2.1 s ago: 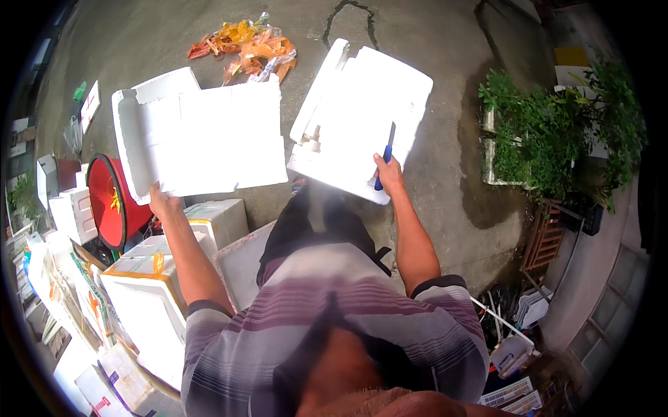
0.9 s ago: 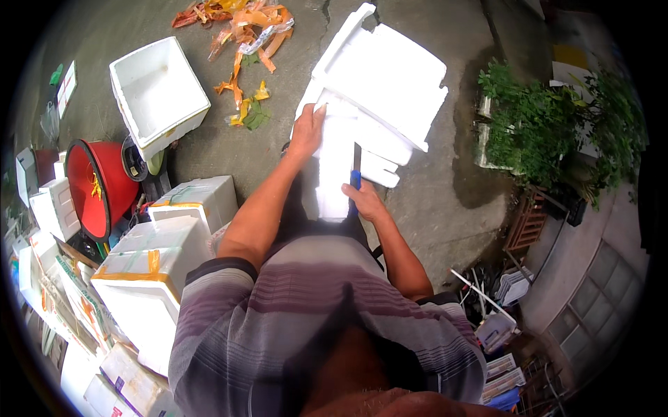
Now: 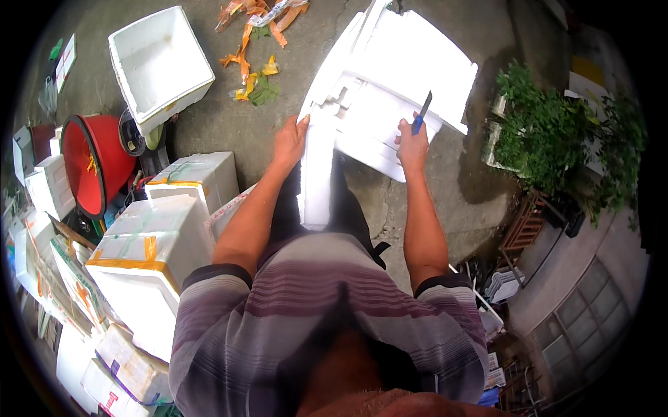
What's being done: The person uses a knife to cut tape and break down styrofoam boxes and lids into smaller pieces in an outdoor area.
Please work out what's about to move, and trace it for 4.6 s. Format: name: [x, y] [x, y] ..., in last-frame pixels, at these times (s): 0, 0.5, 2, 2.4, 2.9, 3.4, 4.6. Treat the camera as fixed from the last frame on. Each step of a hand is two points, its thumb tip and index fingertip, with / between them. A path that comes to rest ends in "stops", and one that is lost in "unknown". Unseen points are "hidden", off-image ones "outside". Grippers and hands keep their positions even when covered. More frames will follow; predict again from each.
blue-handled knife: [420, 119] [342, 144] [352, 123] [368, 127] [418, 179] [406, 141] [435, 105]
large L-shaped styrofoam panel: [412, 65] [412, 65] [412, 65] [412, 65] [414, 61] outside outside
styrofoam strip with orange tape: [324, 172] [336, 181] [339, 153] [342, 170] [401, 185] [386, 176] [386, 118]
plain styrofoam strip: hidden hidden [321, 149] [302, 153] [281, 130] [259, 106] [223, 66]
left hand: [307, 119]/[300, 121] [326, 123]/[313, 121] [300, 89]/[309, 93] [287, 88]/[314, 94] [392, 99]/[383, 90] [249, 31]/[264, 38] [218, 25]/[237, 38]
right hand: [402, 123]/[413, 118] [337, 149]/[341, 159] [336, 134]/[342, 132] [353, 133]/[342, 133] [402, 176]/[416, 165] [392, 145]/[406, 137] [417, 105]/[430, 108]

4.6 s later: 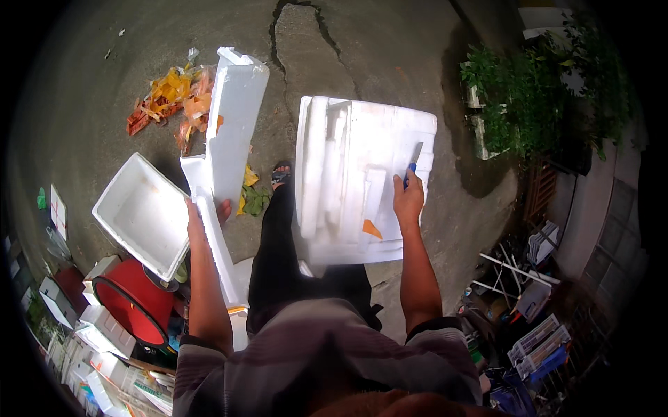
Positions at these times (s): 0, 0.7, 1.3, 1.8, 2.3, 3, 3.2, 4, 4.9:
large L-shaped styrofoam panel: [234, 120] [287, 94] [287, 95] [287, 94] [289, 92] [288, 91] [286, 89] [292, 91] [301, 91]
styrofoam strip with orange tape: [372, 203] [378, 165] [393, 96] [352, 110] [353, 116] [351, 119] [346, 120] [337, 121] [339, 114]
plain styrofoam strip: [212, 231] [263, 193] [269, 196] [269, 194] [271, 194] [271, 194] [270, 191] [274, 188] [293, 196]
left hand: [185, 199]/[207, 195] [243, 150]/[262, 149] [250, 154]/[269, 151] [249, 153]/[269, 150] [250, 151]/[269, 149] [250, 153]/[269, 149] [248, 151]/[268, 147] [253, 153]/[272, 150] [264, 151]/[282, 151]
right hand: [395, 178]/[409, 170] [389, 138]/[413, 121] [407, 100]/[439, 98] [352, 118]/[378, 112] [350, 121]/[373, 121] [350, 126]/[371, 129] [341, 132]/[363, 133] [337, 130]/[348, 123] [341, 123]/[348, 124]

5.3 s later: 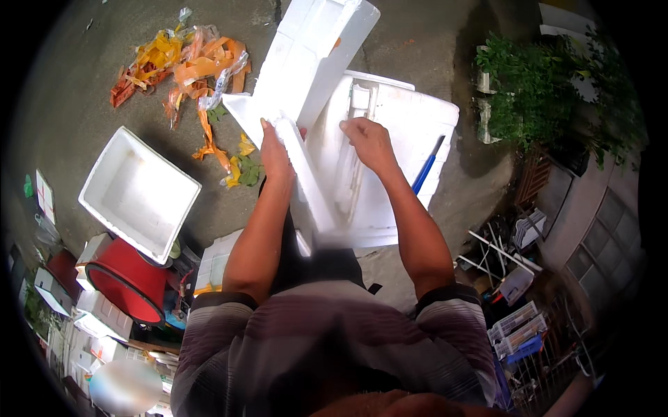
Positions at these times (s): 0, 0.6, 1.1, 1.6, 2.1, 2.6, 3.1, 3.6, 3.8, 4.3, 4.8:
large L-shaped styrofoam panel: [308, 60] [329, 88] [344, 86] [295, 68] [281, 78] [271, 90] [271, 96] [273, 95] [282, 98] [353, 105] [473, 133]
plain styrofoam strip: [306, 175] [326, 208] [329, 211] [319, 214] [347, 168] [344, 170] [338, 174] [344, 166] [344, 168] [345, 188] hidden
left hand: [263, 122]/[285, 121] [290, 145]/[297, 157] [276, 144]/[290, 145] [230, 137]/[249, 127] [229, 141]/[246, 130] [231, 146]/[247, 134] [231, 155]/[247, 145] [232, 157]/[248, 146] [237, 152]/[254, 142] [319, 163]/[324, 148] [342, 172]/[328, 157]
right hand: [343, 128]/[346, 126] [312, 169]/[311, 165] [318, 167]/[307, 166] [311, 190]/[308, 180] [355, 160]/[360, 154] [354, 122]/[358, 108] [355, 124]/[364, 113] [359, 125]/[365, 111] [356, 124]/[363, 109] [411, 117]/[425, 105] [491, 175]/[488, 167]

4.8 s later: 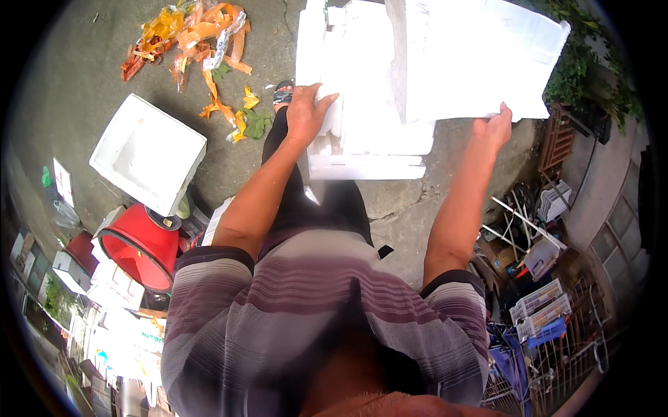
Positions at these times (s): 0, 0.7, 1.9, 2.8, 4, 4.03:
large L-shaped styrofoam panel: [475, 60] [474, 131] [354, 130] [246, 354] [242, 349] [242, 349]
left hand: [334, 98]/[320, 86] [328, 103]/[320, 97] [344, 177]/[327, 150] [252, 340]/[253, 328] [314, 233]/[318, 229] [310, 231]/[314, 227]
right hand: [501, 103]/[497, 98] [485, 173]/[482, 166] [418, 75]/[418, 55] [293, 136]/[292, 129] [294, 144]/[291, 135] [296, 143]/[294, 134]

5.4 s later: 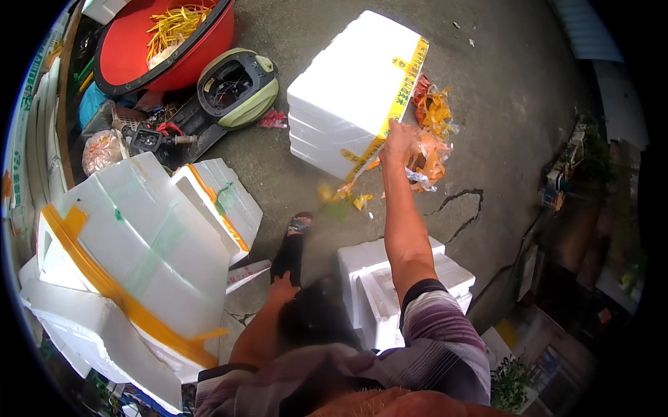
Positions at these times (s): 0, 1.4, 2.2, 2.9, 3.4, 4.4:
open styrofoam box with yellow printed tape: [357, 96] [463, 283] [447, 306] [451, 319] [452, 324] [439, 324]
left hand: [299, 290]/[287, 271] [446, 267]/[446, 271] [427, 278]/[415, 279] [402, 300]/[397, 300] [431, 293]/[426, 289] [445, 287]/[436, 284]
right hand: [390, 122]/[388, 117] [417, 314]/[421, 314] [414, 357]/[416, 354] [509, 318]/[511, 315] [509, 313]/[507, 310] [499, 314]/[496, 314]

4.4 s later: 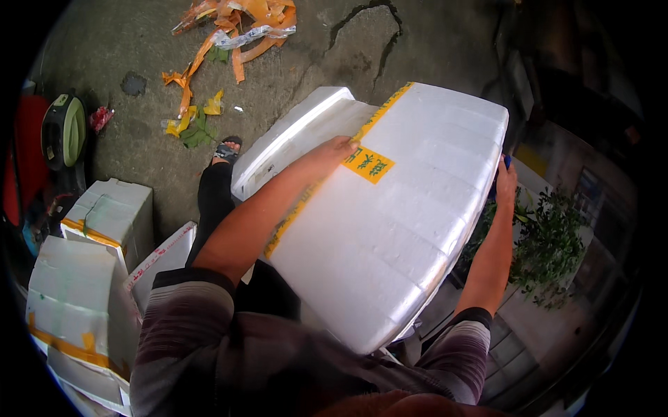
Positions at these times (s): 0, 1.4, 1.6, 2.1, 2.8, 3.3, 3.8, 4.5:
blue-handled knife: [507, 161] [436, 258] [425, 268] [421, 264] [438, 252] [444, 266] [458, 251] [423, 259]
open styrofoam box with yellow printed tape: [391, 208] [376, 205] [375, 215] [379, 215] [357, 220] [362, 232] [378, 217] [363, 236]
stack of styrofoam pieces: [292, 141] [292, 141] [291, 162] [290, 210] [291, 262] [287, 253] [279, 241] [251, 298]
left hand: [358, 147]/[355, 147] [304, 137]/[300, 145] [304, 137]/[299, 144] [286, 125]/[274, 123] [247, 225]/[252, 224] [281, 240]/[287, 229] [293, 228]/[300, 215] [308, 259]/[276, 238]
right hand: [503, 158]/[500, 157] [435, 253]/[442, 249] [421, 269]/[425, 267] [420, 264]/[422, 264] [432, 253]/[436, 251] [438, 261]/[437, 255] [448, 250]/[449, 245] [416, 257]/[408, 254]

